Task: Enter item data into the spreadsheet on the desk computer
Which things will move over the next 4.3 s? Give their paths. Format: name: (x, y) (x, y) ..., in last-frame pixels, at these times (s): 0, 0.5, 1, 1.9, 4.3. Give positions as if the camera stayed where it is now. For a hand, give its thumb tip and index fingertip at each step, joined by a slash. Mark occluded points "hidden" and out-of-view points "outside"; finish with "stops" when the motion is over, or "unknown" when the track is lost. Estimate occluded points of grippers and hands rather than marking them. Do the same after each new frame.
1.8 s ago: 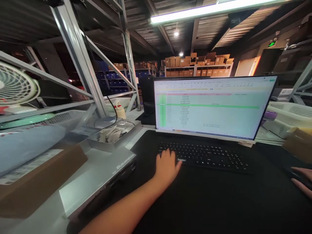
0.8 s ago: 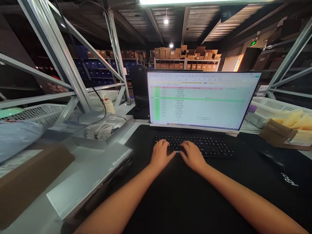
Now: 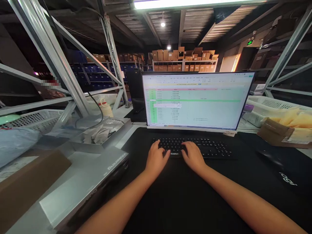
black computer mouse: (270, 157) (270, 157) (270, 157) (270, 158) (289, 158)
right hand: (183, 150)/(181, 145) (180, 149)/(179, 148) (192, 148)/(192, 145) (266, 161)/(264, 151) (287, 167)/(292, 163)

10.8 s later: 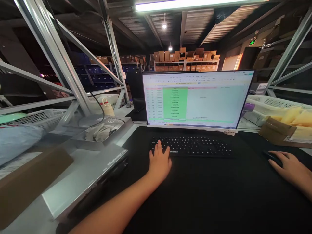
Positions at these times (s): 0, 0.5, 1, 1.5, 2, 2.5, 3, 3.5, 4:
black computer mouse: (273, 157) (273, 157) (270, 157) (271, 156) (272, 157) (272, 157) (271, 156) (270, 155) (282, 159)

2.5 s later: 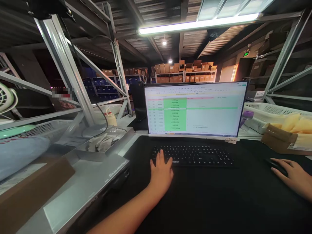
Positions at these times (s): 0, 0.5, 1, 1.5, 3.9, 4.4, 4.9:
black computer mouse: (278, 166) (277, 166) (276, 164) (287, 168) hidden hidden (279, 169)

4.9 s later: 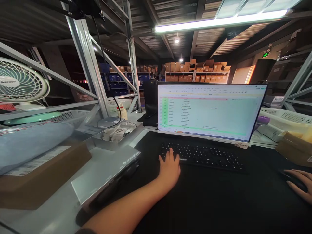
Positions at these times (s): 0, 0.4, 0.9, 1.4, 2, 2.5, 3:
black computer mouse: (293, 179) (293, 178) (289, 174) (300, 177) (296, 177) stops
left hand: (177, 166)/(177, 155) (178, 166)/(178, 155) (177, 165)/(177, 155) (222, 172)/(214, 155) (223, 168)/(213, 152) stops
right hand: (287, 181)/(282, 171) (288, 180)/(283, 171) (288, 179)/(285, 170) (290, 179)/(287, 170) (290, 178)/(288, 170) (291, 177)/(290, 171) (290, 178)/(291, 171)

